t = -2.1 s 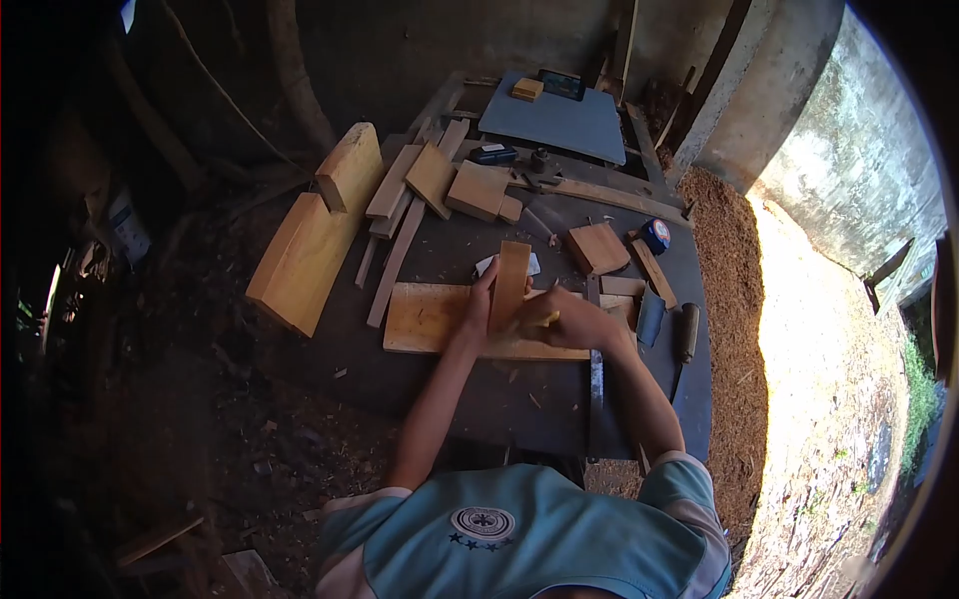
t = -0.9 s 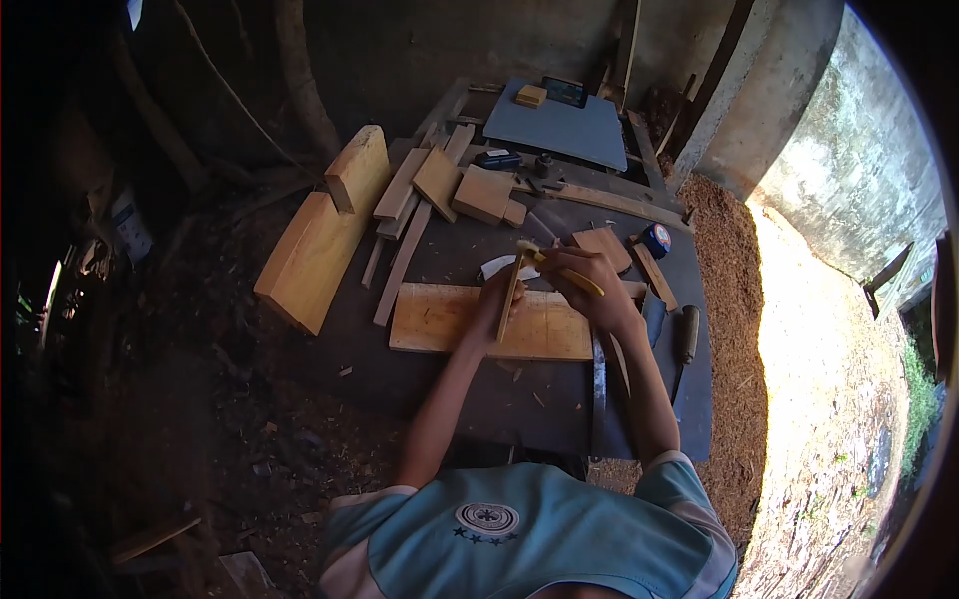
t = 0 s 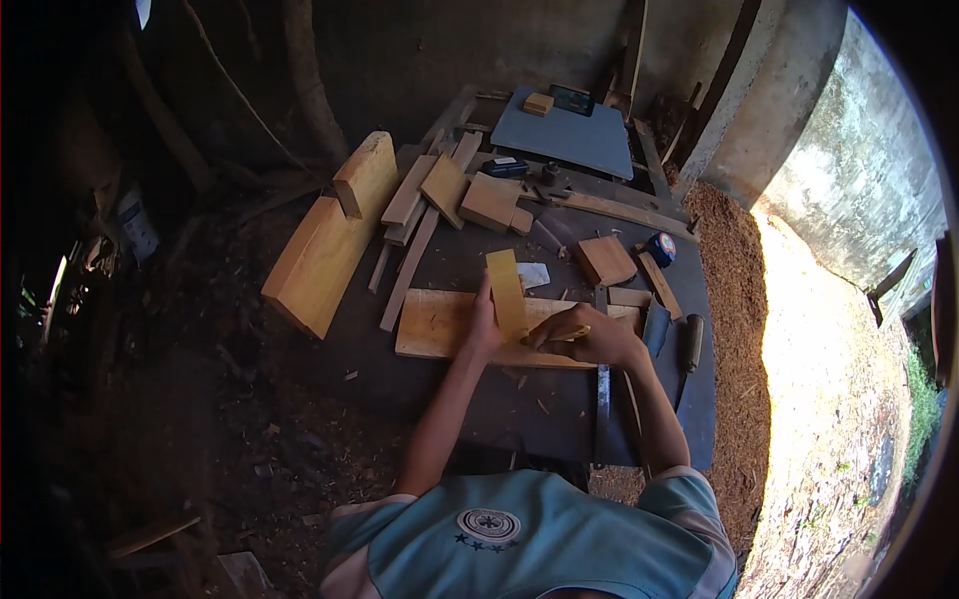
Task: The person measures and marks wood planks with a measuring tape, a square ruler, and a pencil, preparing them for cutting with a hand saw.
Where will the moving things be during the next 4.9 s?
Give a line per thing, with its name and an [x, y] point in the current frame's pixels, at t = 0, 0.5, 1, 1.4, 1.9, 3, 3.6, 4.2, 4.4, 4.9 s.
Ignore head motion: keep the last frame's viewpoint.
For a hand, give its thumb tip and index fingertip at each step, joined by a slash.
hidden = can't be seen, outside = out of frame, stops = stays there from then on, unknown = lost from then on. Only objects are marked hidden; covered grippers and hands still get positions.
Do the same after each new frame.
small flat yellowish wood slat: [508, 295] [503, 300] [434, 315] [338, 385] [478, 335] [530, 339] stops
yellow-handled paintbrush: [557, 335] [534, 379] [612, 314] [470, 323] [528, 285] stops
blue tape measure: [661, 249] [661, 249] [661, 249] [661, 249] [661, 249] [692, 224] [620, 339] [595, 366] [584, 373] [597, 324]
left hand: [488, 267]/[517, 268] [491, 268]/[531, 276] [405, 293]/[463, 269] [299, 377]/[349, 329] [485, 364]/[481, 316] [542, 379]/[544, 321] [537, 330]/[556, 349] [559, 373]/[574, 346] [553, 361]/[564, 354] [465, 331]/[462, 333]
right hand: [544, 349]/[539, 344] [527, 382]/[515, 353] [602, 315]/[609, 302] [476, 317]/[474, 303] [545, 319]/[540, 318] [705, 214]/[695, 206] [642, 326]/[621, 303] [590, 406]/[595, 337] [577, 407]/[578, 353] [601, 343]/[595, 310]

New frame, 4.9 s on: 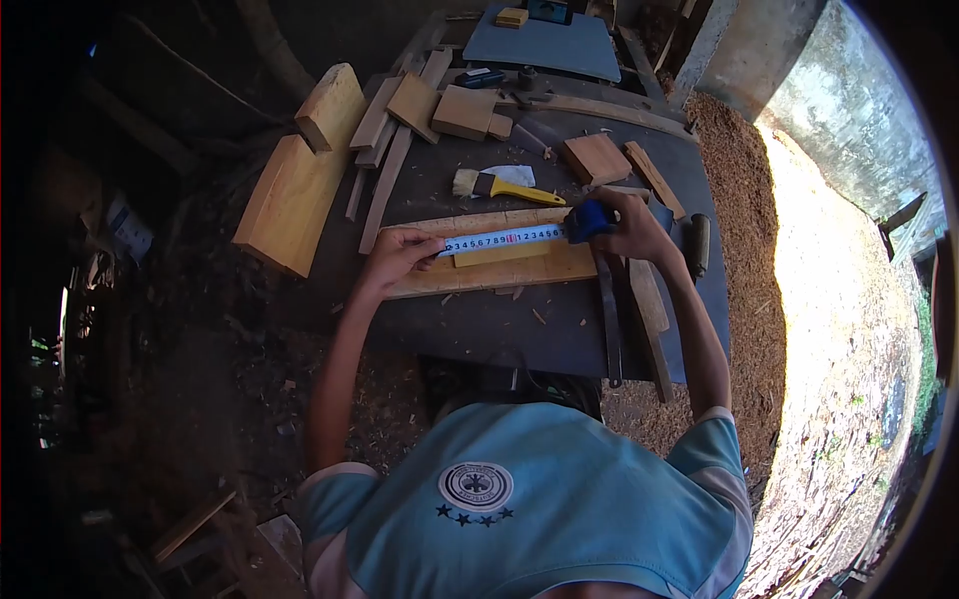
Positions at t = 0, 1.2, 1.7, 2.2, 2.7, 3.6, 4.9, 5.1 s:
small flat yellowish wood slat: [502, 255] [503, 241] [498, 251] [469, 268] [441, 252] [466, 244] [455, 279] [460, 278]
blue tape measure: [587, 220] [568, 237] [570, 253] [558, 276] [605, 268] [567, 307] [626, 293] [614, 292]
left hand: [443, 242]/[442, 245] [466, 255]/[458, 244] [487, 256]/[482, 243] [440, 264]/[446, 250] [410, 249]/[414, 236] [437, 246]/[435, 228] [464, 269]/[476, 240] [467, 270]/[478, 241]
right hand: [594, 241]/[584, 205] [565, 258]/[564, 226] [569, 278]/[560, 237] [552, 312]/[541, 266] [597, 308]/[568, 252] [551, 328]/[535, 292] [617, 315]/[598, 291] [605, 314]/[584, 291]

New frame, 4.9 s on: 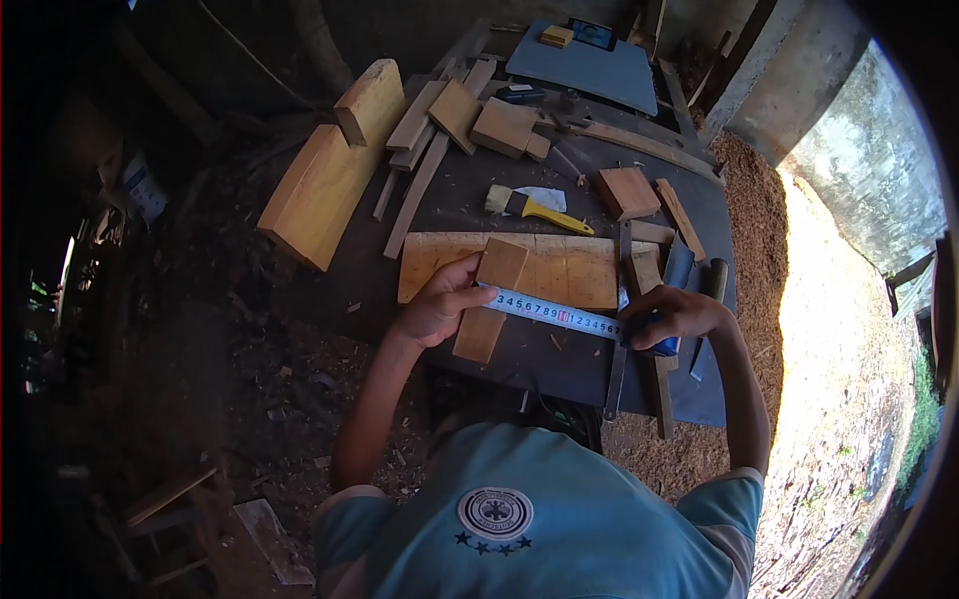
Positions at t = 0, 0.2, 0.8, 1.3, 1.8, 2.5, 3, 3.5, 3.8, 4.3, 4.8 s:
small flat yellowish wood slat: [490, 301] [495, 301] [517, 304] [493, 290] [432, 219] [423, 106] stops
blue tape measure: [650, 334] [640, 332] [627, 332] [609, 317] [586, 281] [572, 283] [719, 353] [724, 373] stops
long tapered wooden piece: [650, 337] [650, 337] [650, 337] [650, 337] [650, 337] [650, 337] [650, 337] [650, 337] [684, 311] [673, 316] [717, 304]
steel ruler: [620, 314] [620, 314] [620, 314] [620, 314] [620, 314] [620, 314] [620, 314] [620, 314] [620, 314] [716, 267] [757, 267]
left hand: [497, 291]/[510, 262] [500, 292]/[512, 264] [521, 289]/[540, 265] [509, 263]/[522, 259] [443, 194]/[451, 201] [436, 96]/[416, 88] [494, 277]/[508, 224] [494, 315]/[513, 243] [494, 316]/[513, 250] [521, 330]/[543, 264] [617, 255]/[629, 232]
right hand: [637, 353]/[620, 326] [626, 351]/[607, 325] [610, 343]/[590, 326] [598, 333]/[599, 264] [574, 295]/[594, 245] [562, 278]/[577, 249] [716, 337]/[742, 330] [720, 359]/[746, 350] [649, 360]/[672, 333] [636, 362]/[669, 329] [679, 349]/[712, 323]

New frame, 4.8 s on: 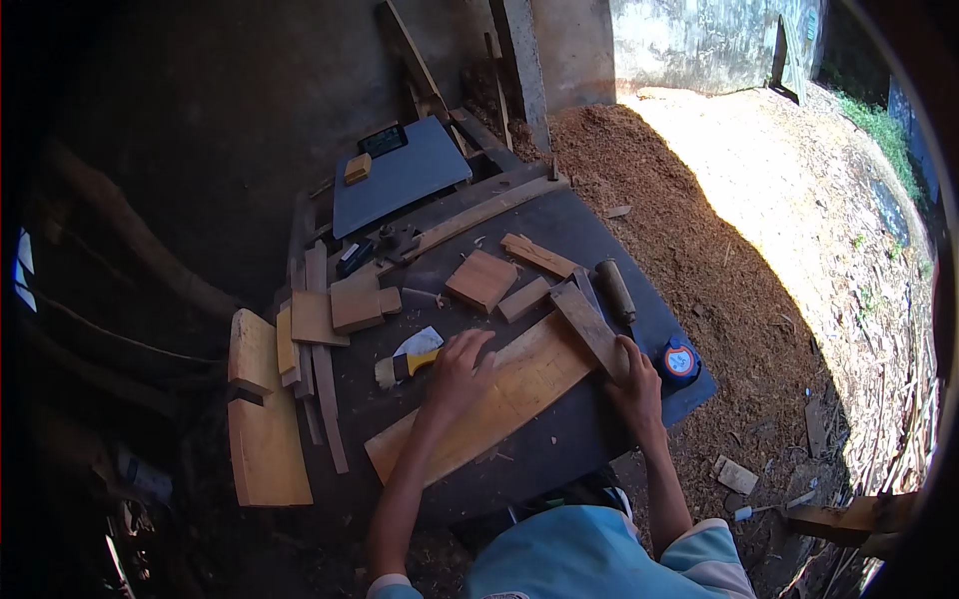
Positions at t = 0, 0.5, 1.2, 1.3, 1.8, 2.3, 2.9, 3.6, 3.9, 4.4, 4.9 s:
square reddish wood block: [481, 280] [481, 280] [441, 278] [420, 317] [420, 427] [411, 436] [413, 440] [417, 418] [419, 416] [423, 415] [427, 405]
dark grey sandpaper sheet: hidden hidden hidden hidden hidden hidden hidden [428, 399] [431, 398] [442, 396] [447, 386]
long tapered wooden piece: [598, 338] [597, 340] [596, 343] [593, 338] [523, 374] [526, 387] stops
steel ruler: [590, 297] [593, 299] [594, 300] [598, 301] [613, 359] stops
left hand: [492, 360]/[489, 332] [531, 310]/[523, 287] [425, 277]/[439, 260] [386, 323]/[414, 295] [448, 462]/[412, 416] [440, 467]/[402, 429] [427, 460]/[400, 424] [433, 435]/[404, 411] [430, 432]/[407, 413] [434, 428]/[409, 410] [440, 418]/[414, 402]
right hand: [611, 383]/[623, 338] [608, 379]/[621, 340] [604, 378]/[622, 341] [604, 377]/[621, 339] [540, 397]/[539, 366] [424, 346]/[413, 331] [553, 279]/[556, 278] [445, 430]/[408, 390] [453, 428]/[418, 395] [461, 419]/[436, 406] [461, 411]/[440, 403]

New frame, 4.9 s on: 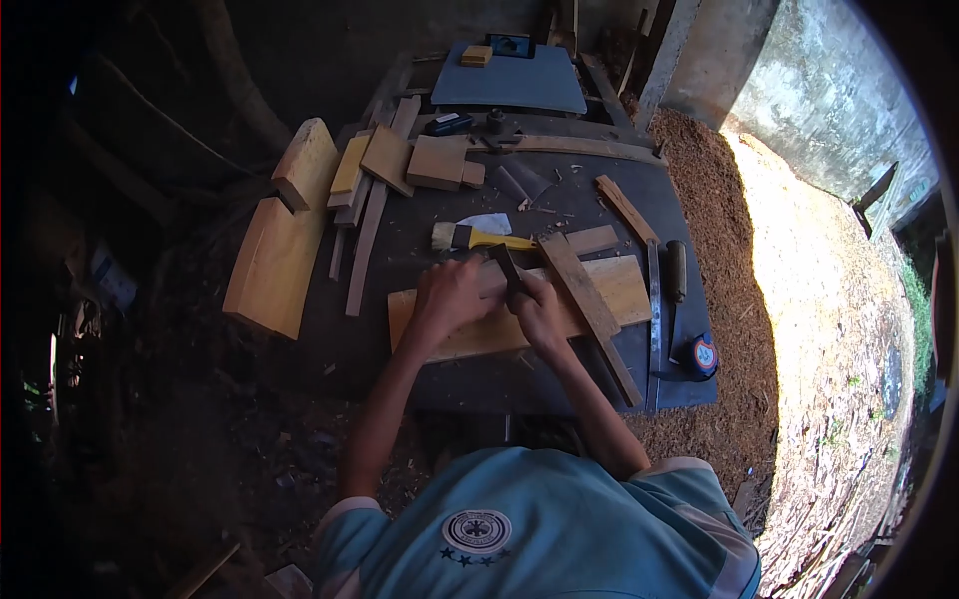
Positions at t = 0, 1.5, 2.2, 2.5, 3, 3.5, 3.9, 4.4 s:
square reddish wood block: [489, 279] [488, 301] [494, 288] [498, 300] [514, 299] [476, 307] stops
dark grey sandpaper sheet: [508, 271] [445, 268] [468, 291] [478, 282] [481, 268] [447, 262] [461, 284] [454, 240]
left hand: [497, 295]/[477, 269] [477, 296]/[483, 245] [476, 311]/[472, 271] [493, 307]/[498, 263] [533, 287]/[529, 263] [490, 252]/[489, 218] [514, 282]/[512, 242] [491, 237]/[483, 204]
right hand: [520, 298]/[503, 281] [525, 295]/[535, 245] [491, 318]/[499, 278] [488, 324]/[491, 283] [480, 327]/[480, 286] [450, 317]/[455, 258] [450, 313]/[460, 255] [484, 381]/[489, 331]

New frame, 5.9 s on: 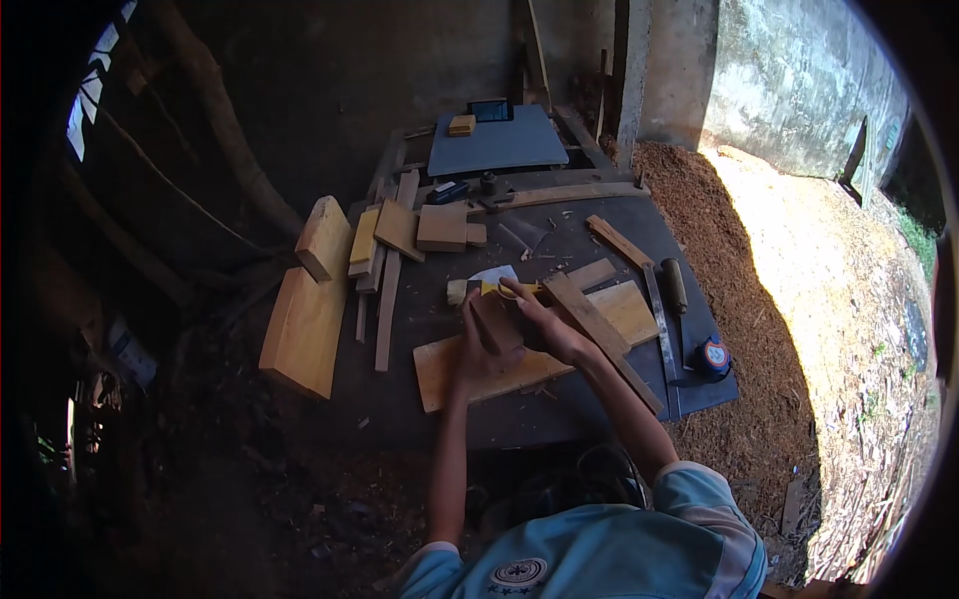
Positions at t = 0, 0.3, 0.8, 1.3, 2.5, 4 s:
square reddish wood block: [496, 320] [479, 325] [482, 323] [477, 343] [494, 338] [484, 328]
dark grey sandpaper sheet: [514, 310] [485, 316] [492, 307] [479, 321] [490, 325] [504, 326]
left hand: [522, 349]/[478, 289] [525, 341]/[489, 292] [520, 346]/[480, 291] [517, 347]/[491, 306] [524, 348]/[481, 297] [521, 344]/[476, 286]
right hand: [519, 297]/[503, 282] [486, 334]/[471, 289] [491, 330]/[474, 289] [471, 330]/[453, 290] [468, 334]/[457, 291] [472, 341]/[447, 282]

